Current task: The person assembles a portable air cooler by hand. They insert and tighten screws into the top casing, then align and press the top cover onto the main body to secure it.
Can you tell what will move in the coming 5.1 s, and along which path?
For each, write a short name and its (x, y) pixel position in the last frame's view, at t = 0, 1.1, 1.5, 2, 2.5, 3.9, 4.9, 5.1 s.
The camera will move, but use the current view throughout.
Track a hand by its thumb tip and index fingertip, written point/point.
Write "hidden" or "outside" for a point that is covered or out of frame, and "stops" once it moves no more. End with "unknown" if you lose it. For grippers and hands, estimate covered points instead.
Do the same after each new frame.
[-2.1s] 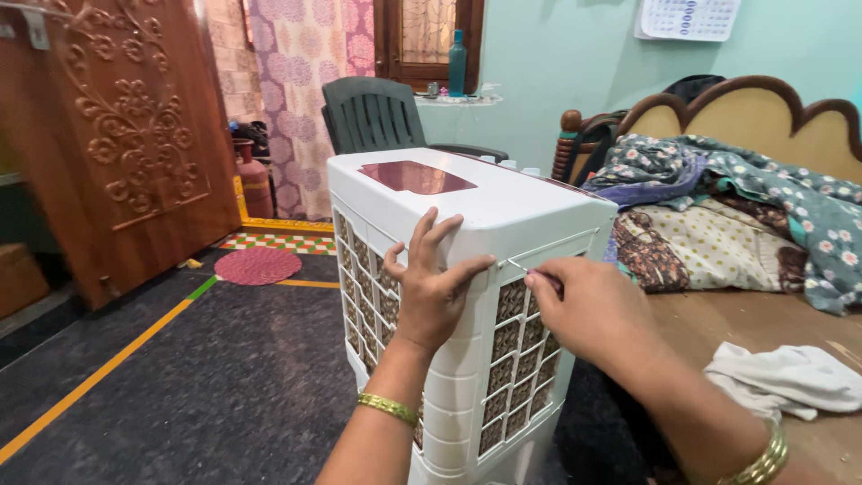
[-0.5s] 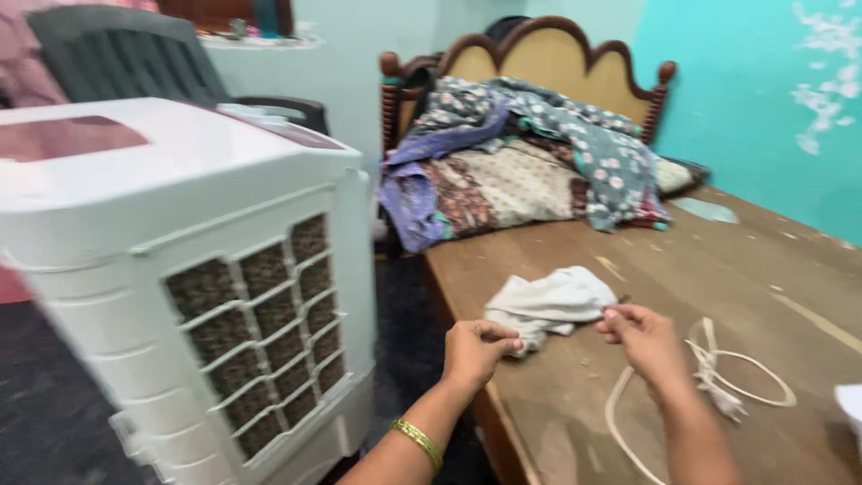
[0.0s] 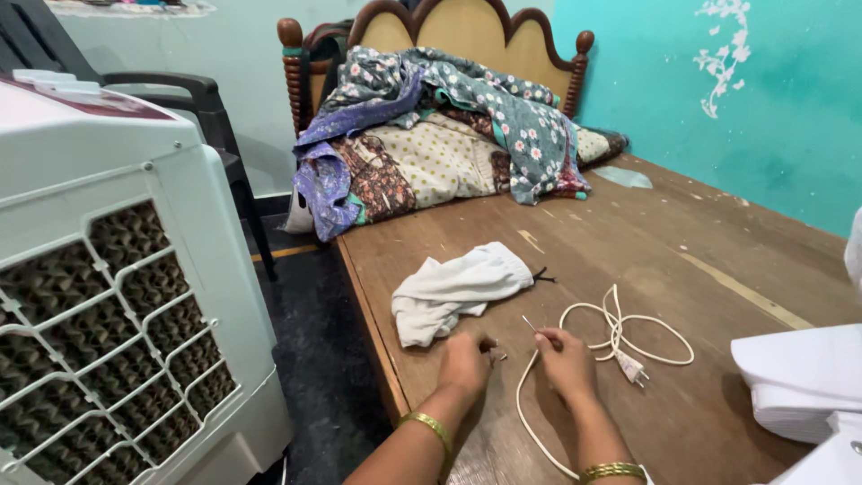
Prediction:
white air cooler with maroon panels: (114, 290) (114, 290) (114, 290) (57, 303) (17, 305) outside stops
small red-handled screwdriver: (544, 335) (353, 308) (42, 178) outside outside (40, 199) (50, 220) (40, 218)
small metal screw: (502, 357) (464, 340) hidden hidden hidden hidden hidden hidden
small metal screw: (176, 144) (176, 144) (176, 144) (176, 144) (176, 144) (176, 144) (168, 205) (164, 206)
left hand: (487, 354)/(491, 344) (204, 262)/(176, 218) outside outside outside outside (48, 235)/outside (47, 235)/outside
right hand: (541, 340)/(543, 335) (339, 315)/(347, 301) (34, 183)/(48, 168) outside outside (20, 201)/(48, 191) (37, 231)/(67, 222) (26, 228)/(58, 219)

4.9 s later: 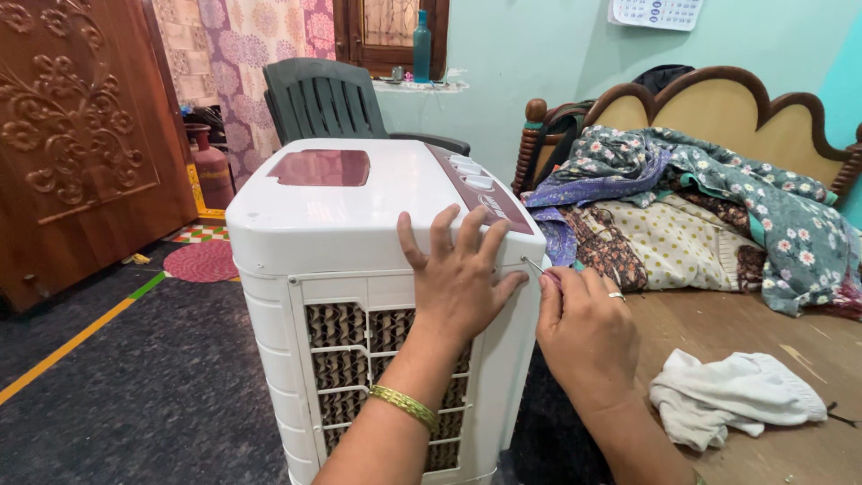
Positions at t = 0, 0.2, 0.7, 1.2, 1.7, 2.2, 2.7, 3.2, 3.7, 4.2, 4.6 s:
small red-handled screwdriver: (548, 275) (547, 273) (538, 275) (538, 274) (524, 274) (539, 261) (540, 259) (540, 257) (541, 255) (532, 260) (524, 265)
left hand: (522, 280)/(501, 227) (518, 279)/(499, 227) (514, 279)/(497, 226) (513, 281)/(496, 227) (511, 277)/(494, 229) (515, 275)/(504, 242) (513, 258)/(514, 257) (508, 254)/(502, 257) (517, 268)/(511, 250) (503, 254)/(507, 259) (509, 276)/(499, 228)
right hand: (544, 282)/(552, 278) (544, 279)/(552, 275) (534, 282)/(546, 287) (537, 280)/(550, 282) (528, 291)/(542, 294) (543, 255)/(540, 281) (527, 279)/(536, 273) (531, 277)/(540, 274) (548, 249)/(556, 269) (530, 264)/(533, 254) (531, 273)/(544, 279)

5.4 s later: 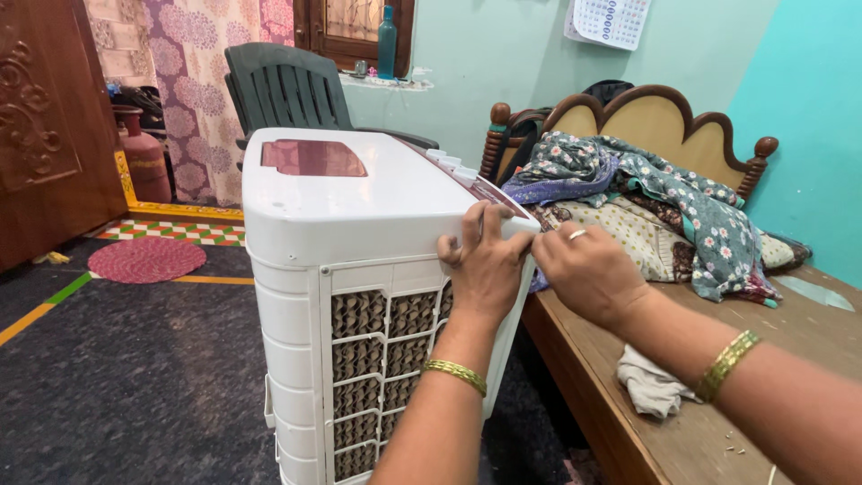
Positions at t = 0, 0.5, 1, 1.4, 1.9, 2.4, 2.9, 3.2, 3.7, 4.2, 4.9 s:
small red-handled screwdriver: hidden hidden hidden (539, 245) (537, 239) (533, 241) (543, 238) (541, 238) (559, 252) (606, 262) (590, 270)
small metal screw: hidden hidden hidden hidden hidden hidden hidden hidden (535, 242) (552, 252) (547, 255)
left hand: (521, 249)/(529, 250) (521, 245)/(530, 241) (523, 244)/(525, 242) (520, 238)/(522, 243) (519, 242)/(521, 241) (519, 240)/(521, 237) (520, 242)/(521, 241) (524, 241)/(521, 242) (524, 262)/(521, 209) (560, 272)/(551, 239) (548, 267)/(542, 238)
right hand: (548, 262)/(557, 256) (549, 258)/(555, 248) (534, 255)/(540, 243) (543, 246)/(552, 256) (551, 258)/(553, 249) (548, 259)/(554, 255) (541, 224)/(541, 254) (548, 243)/(566, 246) (568, 256)/(572, 250) (609, 271)/(615, 256) (587, 275)/(596, 260)

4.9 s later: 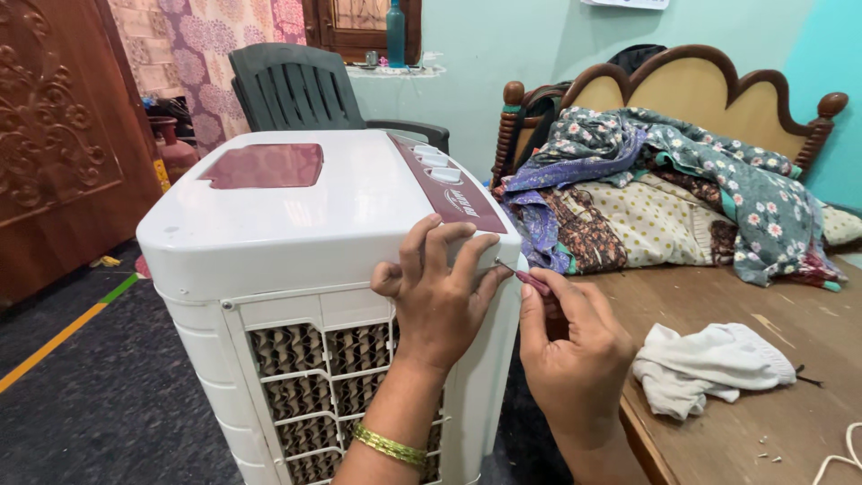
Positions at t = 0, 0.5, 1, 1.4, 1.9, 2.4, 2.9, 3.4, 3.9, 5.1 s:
small red-handled screwdriver: (531, 280) (519, 273) (515, 269) (526, 274) (533, 270) (528, 276) (523, 270) (529, 273) (528, 268) (511, 267)
left hand: (502, 274)/(488, 243) (498, 276)/(503, 269) (494, 277)/(496, 268) (498, 277)/(499, 269) (501, 275)/(494, 273) (497, 271)/(496, 270) (502, 274)/(497, 267) (499, 273)/(501, 270) (503, 270)/(495, 268) (490, 264)/(489, 261)
right hand: (528, 286)/(538, 268) (505, 280)/(524, 258) (513, 268)/(527, 267) (509, 280)/(545, 276) (521, 265)/(545, 270) (513, 276)/(536, 265) (524, 272)/(535, 255) (585, 252)/(519, 280) (527, 276)/(549, 296) (521, 293)/(535, 285)

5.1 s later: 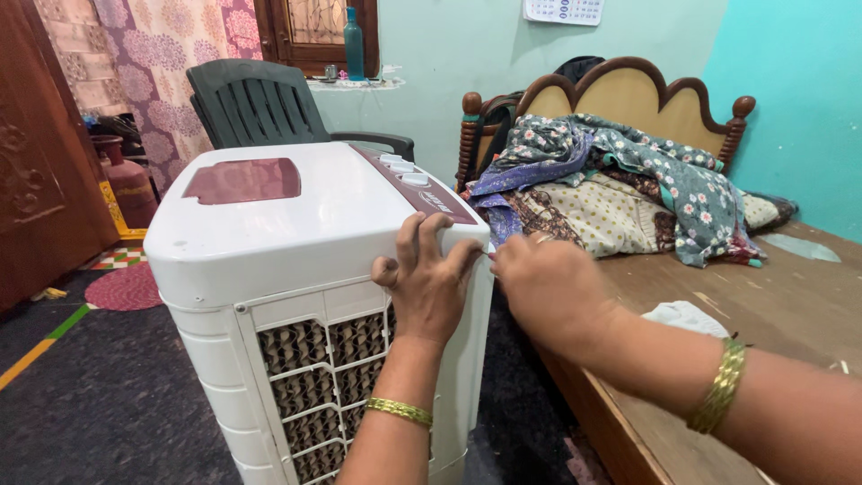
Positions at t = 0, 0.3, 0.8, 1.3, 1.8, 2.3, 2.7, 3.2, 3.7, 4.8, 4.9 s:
small red-handled screwdriver: (493, 256) (500, 250) (491, 254) (497, 242) (489, 253) (491, 249) (506, 248) (524, 247) (518, 256) (485, 259) (490, 248)
left hand: (474, 255)/(473, 253) (478, 254)/(471, 254) (472, 254)/(472, 254) (479, 264)/(456, 222) (474, 258)/(474, 252) (475, 253)/(468, 253) (477, 250)/(462, 255) (483, 273)/(471, 225) (480, 259)/(467, 227) (475, 261)/(477, 255) (465, 256)/(474, 254)
right hand: (504, 278)/(515, 271) (501, 249)/(517, 264) (502, 281)/(514, 273) (504, 243)/(522, 252) (516, 276)/(506, 248) (503, 258)/(516, 258) (502, 325)/(509, 310) (538, 251)/(529, 245) (529, 260)/(528, 253) (492, 267)/(487, 250) (496, 259)/(493, 248)

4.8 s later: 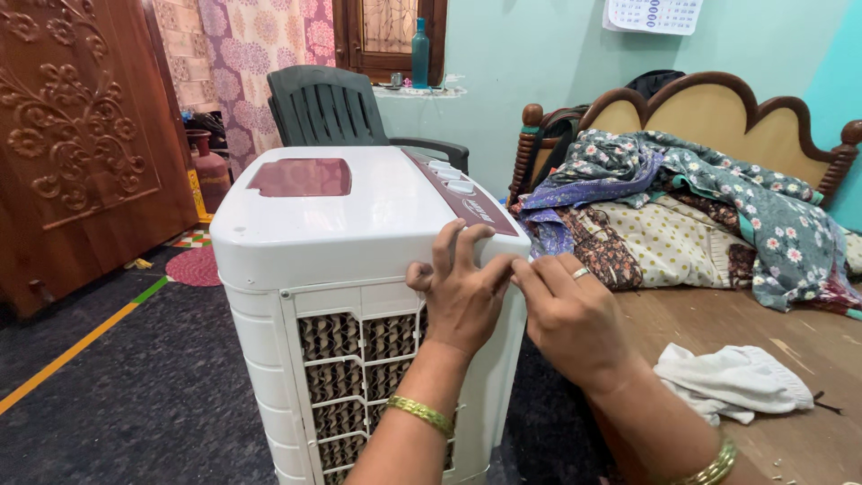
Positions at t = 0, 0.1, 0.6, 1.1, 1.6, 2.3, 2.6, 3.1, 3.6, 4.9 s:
small red-handled screwdriver: (519, 272) (526, 261) (533, 269) (520, 268) (527, 270) (566, 277) (545, 279) (539, 276) stops
left hand: (511, 273)/(513, 268) (501, 268)/(510, 266) (494, 268)/(510, 268) (499, 262)/(505, 262) (515, 265)/(506, 261) (522, 273)/(509, 230) (519, 268)/(512, 233) (517, 269)/(509, 235) (515, 270)/(508, 235) (508, 266)/(511, 262)
right hand: (525, 281)/(522, 263) (531, 274)/(529, 262) (523, 263)/(535, 290) (528, 308)/(541, 303) (530, 278)/(540, 268) (566, 285)/(570, 276) (547, 282)/(548, 276) (541, 275)/(548, 276) (535, 274)/(542, 273) (527, 274)/(546, 255)

